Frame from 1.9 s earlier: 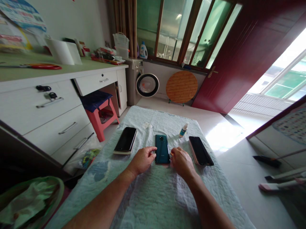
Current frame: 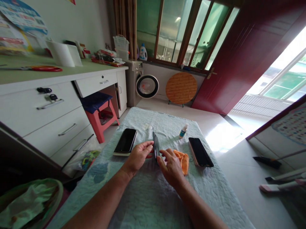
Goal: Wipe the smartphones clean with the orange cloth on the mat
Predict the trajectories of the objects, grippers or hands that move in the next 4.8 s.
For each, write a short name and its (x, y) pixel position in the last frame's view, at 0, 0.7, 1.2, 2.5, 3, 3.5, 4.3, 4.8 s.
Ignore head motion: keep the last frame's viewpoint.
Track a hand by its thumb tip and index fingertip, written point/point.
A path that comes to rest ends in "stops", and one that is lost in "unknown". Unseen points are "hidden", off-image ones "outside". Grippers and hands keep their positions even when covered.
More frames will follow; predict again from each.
teal-backed smartphone: (156, 148) (159, 151) (161, 150) (186, 143) (200, 150) stops
left hand: (155, 145)/(155, 142) (159, 153)/(155, 144) (157, 148)/(156, 141) (155, 149)/(154, 141) (156, 151)/(155, 143) stops
right hand: (159, 156)/(158, 152) (156, 161)/(163, 149) (159, 159)/(165, 147) (185, 149)/(191, 136) (199, 151)/(206, 141) (197, 152)/(204, 144) (194, 152)/(202, 144) (194, 152)/(202, 144)

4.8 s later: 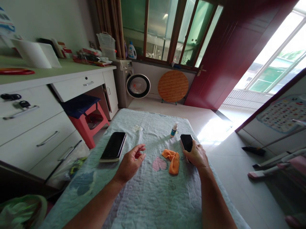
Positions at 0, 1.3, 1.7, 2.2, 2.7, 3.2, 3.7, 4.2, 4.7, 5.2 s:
black smartphone: (114, 145) (114, 145) (115, 144) (115, 143) (114, 144) (129, 145) (144, 154) (149, 157) stops
orange cloth: (172, 161) (172, 161) (172, 161) (172, 161) (172, 161) (172, 161) (169, 159) (165, 155) (152, 154) (152, 153)
left hand: (146, 154)/(145, 146) (121, 146)/(113, 138) (121, 147)/(113, 138) (120, 146)/(113, 138) (117, 145)/(109, 135) (127, 143)/(127, 135) (138, 152)/(144, 147) (149, 167)/(147, 147) (148, 171)/(149, 149) (149, 170)/(149, 150)
right hand: (185, 150)/(193, 141) (165, 152)/(164, 150) (164, 154)/(163, 153) (164, 153)/(162, 152) (164, 154)/(163, 152) (164, 154)/(163, 151) (170, 154)/(171, 153) (166, 150)/(164, 151) (157, 160)/(151, 157) (154, 156)/(153, 153)

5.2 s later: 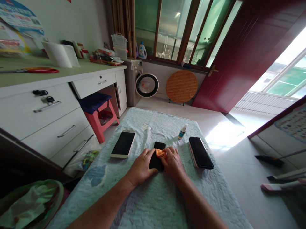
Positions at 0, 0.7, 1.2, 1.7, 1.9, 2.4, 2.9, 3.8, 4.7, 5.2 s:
orange cloth: (161, 153) (159, 156) (161, 151) (155, 163) (162, 166) (164, 150) (164, 149) (164, 150) (164, 144) (160, 142)
right hand: (162, 156)/(161, 153) (163, 158)/(161, 160) (163, 155)/(159, 154) (158, 166)/(156, 170) (166, 167)/(161, 171) (166, 156)/(162, 151) (169, 154)/(163, 147) (167, 153)/(164, 152) (166, 144)/(163, 145) (161, 144)/(158, 146)

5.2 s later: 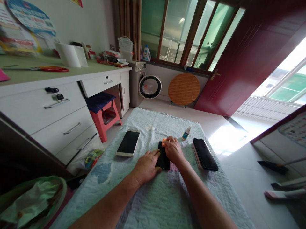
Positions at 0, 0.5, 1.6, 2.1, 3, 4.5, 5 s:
orange cloth: (164, 142) (165, 151) (161, 145) (159, 156) (160, 154) (166, 167) (168, 156)
left hand: (160, 169)/(162, 154) (161, 169)/(164, 153) (160, 169)/(162, 155) (161, 169)/(161, 146) (160, 168)/(161, 145) (155, 168)/(162, 156) (162, 169)/(163, 156)
right hand: (165, 145)/(162, 146) (167, 153)/(162, 152) (163, 145)/(158, 145) (162, 159)/(157, 163) (162, 155)/(158, 159) (168, 169)/(165, 174) (169, 155)/(165, 159)

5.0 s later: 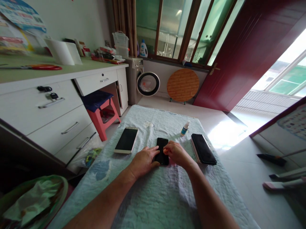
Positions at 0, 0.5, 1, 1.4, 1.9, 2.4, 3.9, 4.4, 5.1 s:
orange cloth: (166, 151) (161, 148) (167, 140) (159, 139) (163, 139) (158, 140) (165, 142) (160, 143) (158, 142)
right hand: (167, 151)/(164, 155) (162, 148)/(157, 149) (169, 141)/(164, 141) (161, 143)/(155, 142) (166, 142)/(161, 143) (160, 143)/(156, 143) (167, 145)/(163, 141) (165, 149)/(159, 148) (161, 148)/(154, 146)

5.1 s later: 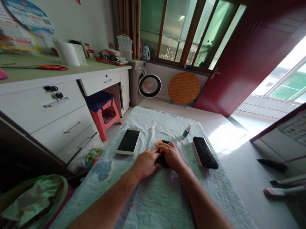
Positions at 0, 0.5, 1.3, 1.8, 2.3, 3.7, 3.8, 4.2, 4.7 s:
orange cloth: (160, 144) (160, 145) (161, 145) (162, 144) (166, 145) (167, 143) (166, 142) (161, 142) (167, 141)
right hand: (163, 150)/(156, 148) (165, 151)/(157, 149) (166, 152)/(158, 150) (166, 151)/(158, 149) (169, 149)/(161, 146) (170, 148)/(164, 148) (169, 148)/(163, 149) (162, 149)/(158, 149) (170, 146)/(165, 147)

